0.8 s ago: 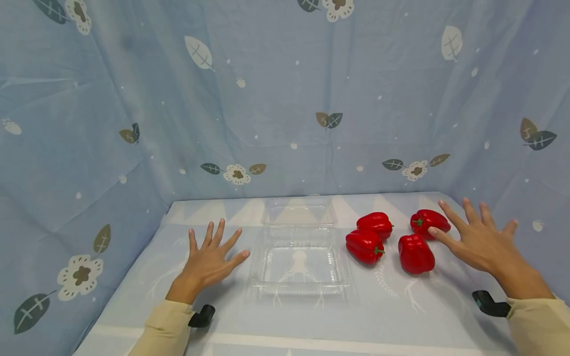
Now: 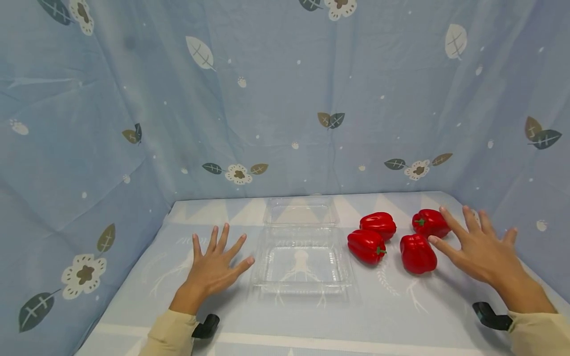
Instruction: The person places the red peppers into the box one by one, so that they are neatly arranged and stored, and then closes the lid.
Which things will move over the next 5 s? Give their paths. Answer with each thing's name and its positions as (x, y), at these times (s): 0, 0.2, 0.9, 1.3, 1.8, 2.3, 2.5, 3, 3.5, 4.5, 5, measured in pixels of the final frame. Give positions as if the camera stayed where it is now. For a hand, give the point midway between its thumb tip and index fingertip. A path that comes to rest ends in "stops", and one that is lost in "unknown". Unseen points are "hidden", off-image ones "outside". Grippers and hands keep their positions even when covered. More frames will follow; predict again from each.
red bell pepper: (418, 254) (418, 254) (418, 254) (418, 254) (417, 253) (419, 253) (419, 250) (413, 245) (406, 234) (380, 223) (369, 220)
left hand: (246, 248) (248, 249) (255, 250) (257, 247) (262, 249) (264, 253) stops
right hand: (437, 225) (435, 230) (430, 239) (422, 242) (411, 243) (415, 246) (418, 245) (416, 241) (409, 222) (385, 211) (373, 209)

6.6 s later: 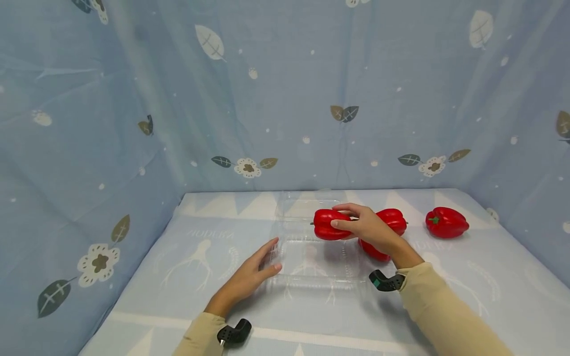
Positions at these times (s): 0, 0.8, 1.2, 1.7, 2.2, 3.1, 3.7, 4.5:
red bell pepper: (333, 224) (314, 230) (307, 233) (303, 237) (301, 240) stops
right hand: (331, 217) (314, 224) (308, 229) (302, 233) (299, 236) (299, 239) (300, 239) (316, 227)

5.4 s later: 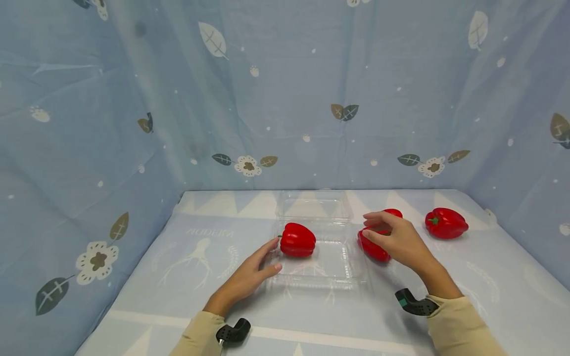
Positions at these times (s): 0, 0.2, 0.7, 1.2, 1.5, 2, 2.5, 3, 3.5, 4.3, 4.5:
red bell pepper: (376, 245) (376, 245) (376, 245) (376, 245) (377, 243) (379, 243) (379, 243) (381, 239) (383, 230) (382, 220) (377, 219)
right hand: (363, 227) (374, 223) (391, 226) (385, 234) (381, 239) (380, 243) (382, 244) (385, 238) (391, 231) (390, 217) (386, 217)

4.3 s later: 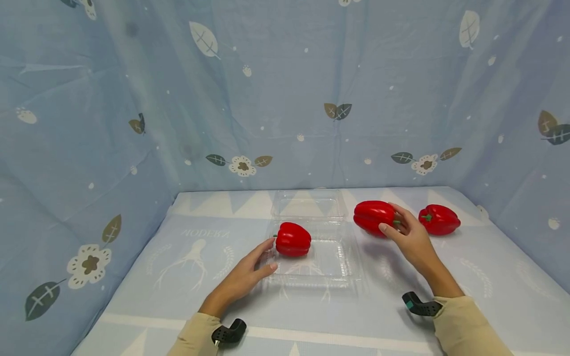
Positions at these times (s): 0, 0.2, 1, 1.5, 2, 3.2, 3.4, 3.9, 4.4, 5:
red bell pepper: (375, 218) (370, 217) (357, 212) (347, 210) (341, 213) (334, 226) (333, 228) (330, 230) stops
right hand: (384, 215) (380, 215) (364, 207) (353, 205) (344, 206) (328, 216) (326, 218) (323, 224) (323, 225) (322, 230)

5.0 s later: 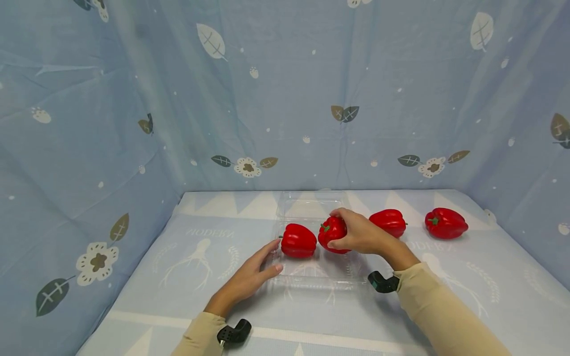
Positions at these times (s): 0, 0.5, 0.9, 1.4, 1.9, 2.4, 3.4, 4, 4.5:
right hand: (327, 231) (324, 237) (323, 239) (322, 239) (322, 237) (323, 236) (326, 238) (331, 232) (363, 214)

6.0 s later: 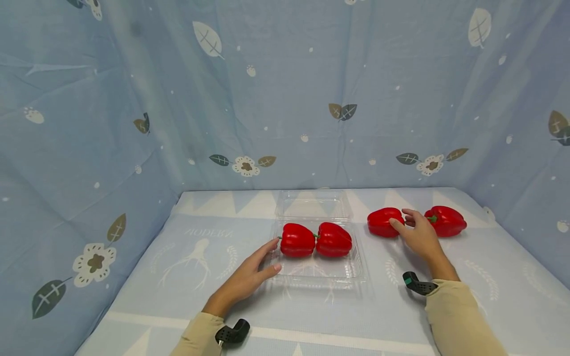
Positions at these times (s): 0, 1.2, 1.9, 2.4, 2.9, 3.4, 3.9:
right hand: (395, 215) (389, 219) (390, 222) (392, 224) (386, 220) (385, 221) (387, 216)

